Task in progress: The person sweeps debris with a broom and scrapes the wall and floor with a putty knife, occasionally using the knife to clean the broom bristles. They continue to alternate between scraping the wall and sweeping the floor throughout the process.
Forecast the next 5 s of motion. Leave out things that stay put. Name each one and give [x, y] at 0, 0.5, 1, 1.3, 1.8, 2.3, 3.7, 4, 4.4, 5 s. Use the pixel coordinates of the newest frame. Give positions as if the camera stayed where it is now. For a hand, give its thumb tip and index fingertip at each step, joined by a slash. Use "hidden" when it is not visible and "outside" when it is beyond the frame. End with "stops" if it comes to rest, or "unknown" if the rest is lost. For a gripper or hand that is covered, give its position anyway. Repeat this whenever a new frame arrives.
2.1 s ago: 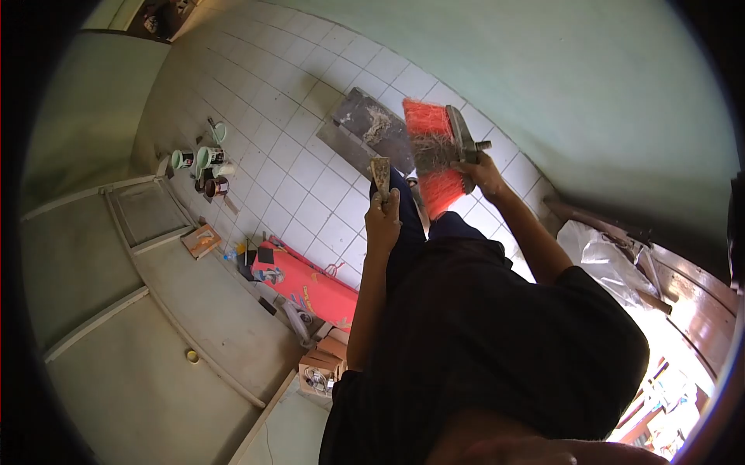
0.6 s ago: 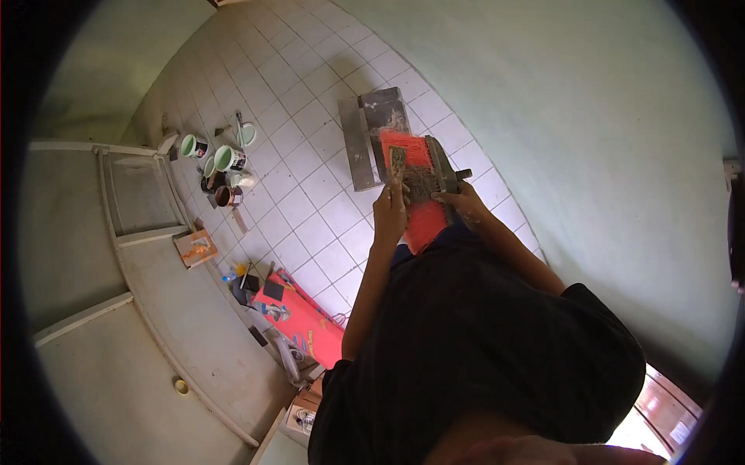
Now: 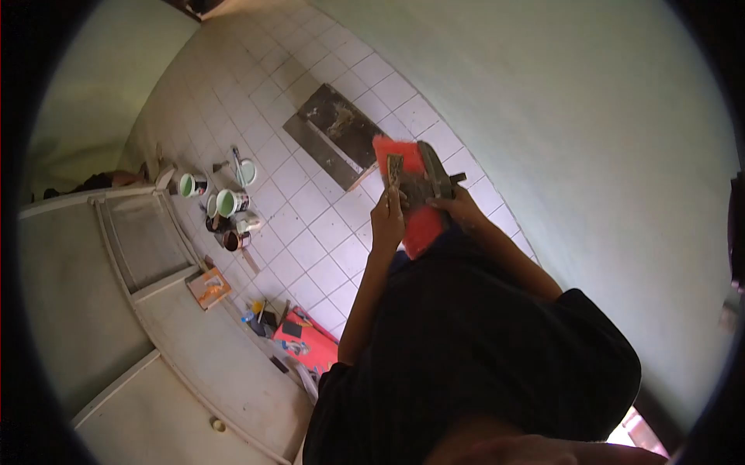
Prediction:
red and grey broom head: [414, 192] [380, 146] [352, 121] [295, 106] [251, 103] [229, 63] [184, 31] [192, 13] [192, 4] outside
putty knife: [395, 173] [349, 131] [302, 115] [251, 99] [218, 89] [209, 50] [176, 26] [180, 14] [177, 6] outside
left hand: [392, 188]/[404, 198] [350, 149]/[367, 161] [300, 130]/[323, 137] [249, 111]/[269, 117] [214, 101]/[231, 105] [203, 58]/[216, 63] [175, 34]/[174, 37] [181, 16]/[180, 21] [182, 5]/[178, 11] outside
right hand: [430, 198]/[429, 189] [397, 149]/[395, 144] [368, 123]/[367, 118] [308, 106]/[311, 102] [256, 103]/[263, 100] [232, 62]/[240, 61] [184, 32]/[191, 30] [193, 11]/[200, 12] outside/[200, 3] outside

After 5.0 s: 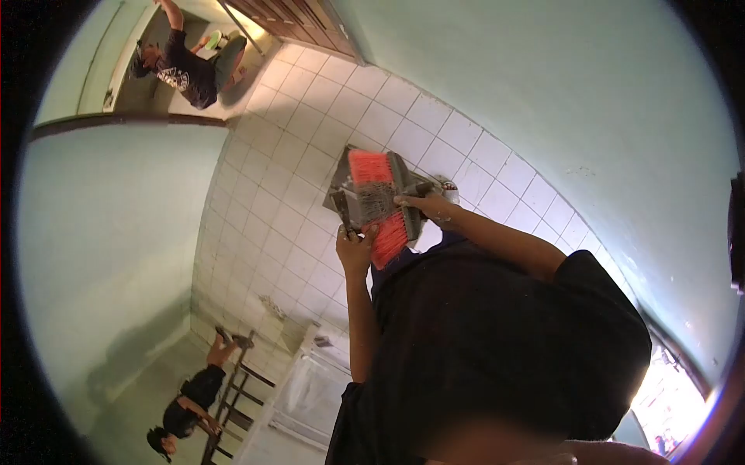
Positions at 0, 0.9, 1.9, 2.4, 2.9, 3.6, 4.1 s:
red and grey broom head: [381, 202] [375, 91] [310, 41] [353, 109] [349, 124] [347, 132] [330, 72]
putty knife: [342, 210] [303, 76] outside outside [246, 23] [215, 76] [212, 101]
low wooden stool: [347, 186] [347, 186] [347, 186] [365, 166] [382, 169] [371, 163] [363, 158]
brown wooden door with glass panes: [303, 23] [303, 23] outside outside [236, 25] [213, 32] [208, 50]
left hand: [375, 227]/[361, 231] [321, 89]/[308, 95] outside outside [280, 19]/[259, 24] [249, 68]/[228, 74] [237, 79]/[223, 90]
right hand: [396, 205]/[398, 196] [379, 93]/[389, 90] [327, 58]/[329, 45] [356, 125]/[363, 115] [353, 139]/[359, 131] [353, 143]/[361, 134] [328, 74]/[338, 67]

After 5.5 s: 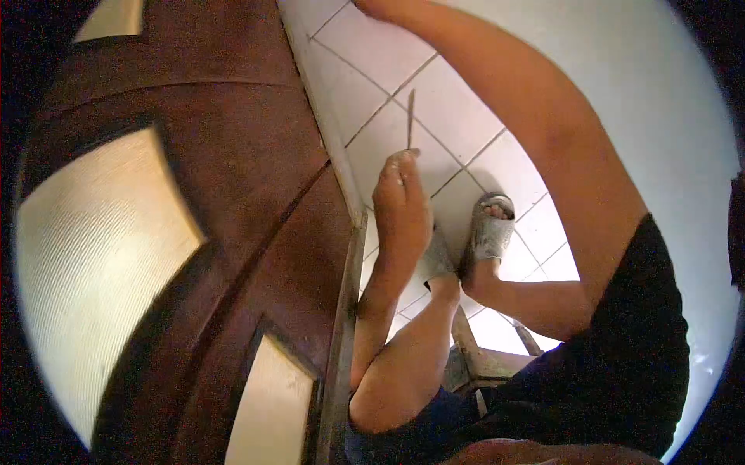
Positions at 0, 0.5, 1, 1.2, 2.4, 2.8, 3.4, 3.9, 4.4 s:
red and grey broom head: hidden [509, 90] [473, 57] [578, 208] [592, 273] [465, 126] [607, 310] [579, 222] [612, 316]
putty knife: hidden [377, 130] [383, 133] [392, 138] [415, 179] [442, 190] [462, 198] [478, 184] [504, 198]

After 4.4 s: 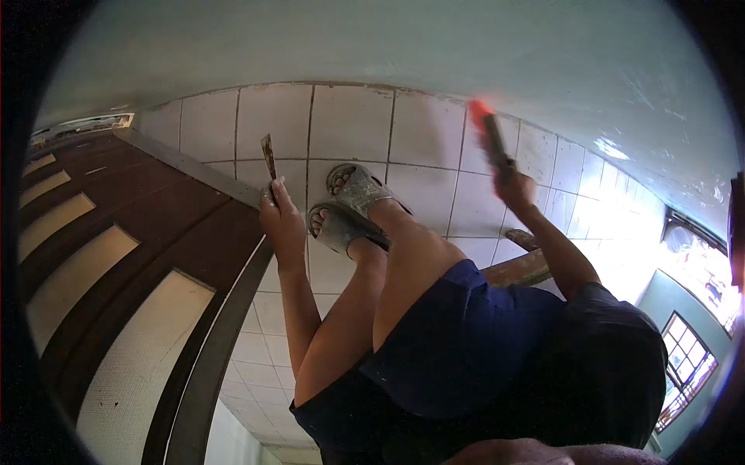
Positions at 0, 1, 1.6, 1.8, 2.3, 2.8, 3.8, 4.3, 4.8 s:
red and grey broom head: [491, 138] [411, 122] [405, 134] [392, 148] stops
putty knife: [269, 159] [259, 186] [318, 183] [321, 179] [317, 171] [300, 124] [245, 132] [270, 148] [297, 166]
left hand: [277, 184]/[283, 183] [270, 200]/[273, 210] [320, 201]/[312, 209] [332, 198]/[325, 209] [315, 200]/[305, 206] [293, 217]/[281, 217] [287, 227]/[274, 228] stops
right hand: [497, 171]/[504, 166] [441, 162]/[447, 148] [451, 166]/[448, 148] [439, 170]/[439, 154] [312, 179]/[319, 193] [306, 136]/[313, 130] [259, 130]/[260, 128] [234, 127]/[229, 121] [316, 173]/[313, 167]

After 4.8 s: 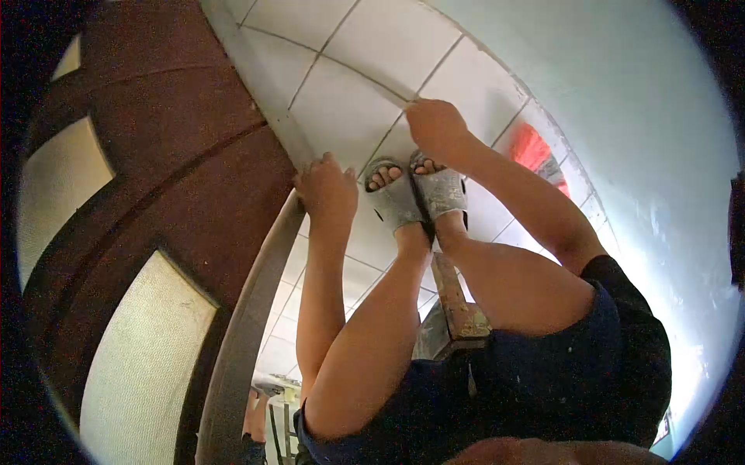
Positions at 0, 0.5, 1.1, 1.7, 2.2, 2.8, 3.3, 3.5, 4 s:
putty knife: [400, 102] [472, 60] [490, 79] [514, 93] [509, 120] [499, 137] [501, 128] [512, 113] [530, 200]
left hand: [348, 171]/[330, 164] [354, 163]/[332, 153] [366, 163]/[344, 156] [376, 158]/[355, 149] [379, 161]/[362, 155] [400, 157]/[385, 150] [424, 158]/[409, 146] [429, 166]/[417, 151] [459, 248]/[450, 226]
right hand: [421, 125]/[418, 116] [482, 87]/[483, 86] [501, 106]/[501, 99] [520, 110]/[518, 104] [517, 143]/[513, 124] [500, 153]/[498, 147] [498, 148]/[497, 140] [508, 139]/[508, 131] [527, 216]/[525, 212]

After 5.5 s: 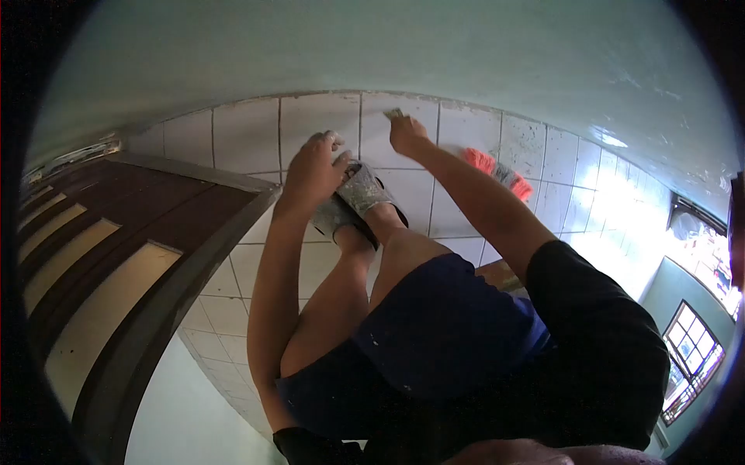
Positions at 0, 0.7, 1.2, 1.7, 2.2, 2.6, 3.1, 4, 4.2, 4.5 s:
putty knife: [395, 115] [414, 104] [413, 104] [418, 138] [377, 150] [381, 156] [376, 144] [382, 169] [374, 147] [372, 142]
left hand: [347, 155]/[337, 144] [349, 167]/[342, 155] [350, 168]/[343, 157] [345, 172]/[336, 160] [340, 179]/[328, 168] [335, 181]/[322, 172] [327, 187]/[316, 178] stops
right hand: [395, 130]/[395, 129] [420, 123]/[420, 120] [418, 124]/[417, 120] [419, 158]/[419, 154] [390, 175]/[391, 177] [383, 177]/[383, 176] [387, 166]/[385, 164] [391, 188]/[391, 188] [380, 171]/[381, 173] [375, 161]/[377, 162]

